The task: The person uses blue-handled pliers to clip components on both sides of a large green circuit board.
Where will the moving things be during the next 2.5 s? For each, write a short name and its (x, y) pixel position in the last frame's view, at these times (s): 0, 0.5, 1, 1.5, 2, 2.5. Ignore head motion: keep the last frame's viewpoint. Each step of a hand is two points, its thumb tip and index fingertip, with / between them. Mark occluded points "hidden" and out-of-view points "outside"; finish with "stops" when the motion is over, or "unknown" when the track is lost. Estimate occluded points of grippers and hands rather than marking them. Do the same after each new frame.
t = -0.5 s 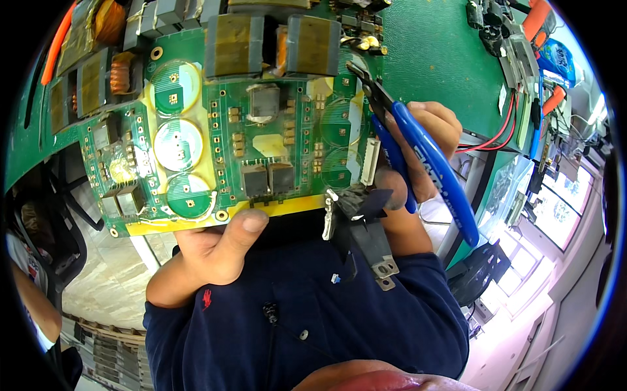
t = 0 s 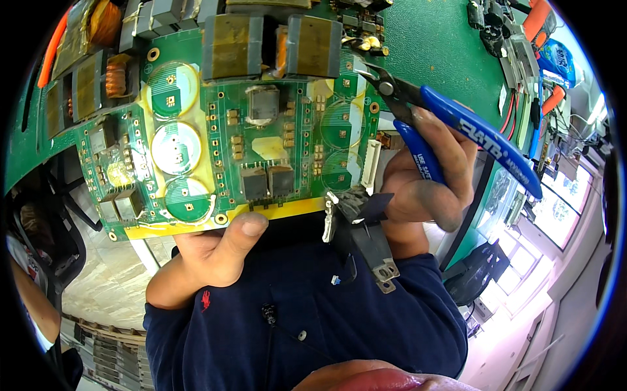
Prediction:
large green circuit board: (225, 110) (231, 108) (233, 108) (238, 108) stops
blue-handled pliers: (446, 110) (445, 101) (449, 121) (451, 79) (448, 53) (445, 37)
left hand: (253, 230)/(233, 174) (257, 229)/(241, 174) (256, 227)/(242, 172) (261, 228)/(247, 172) (263, 228)/(251, 173) (263, 225)/(266, 193)
right hand: (445, 233)/(412, 110) (453, 110)/(446, 73) (525, 92)/(470, 34) outside/(430, 13) outside/(417, 7) outside/(410, 3)

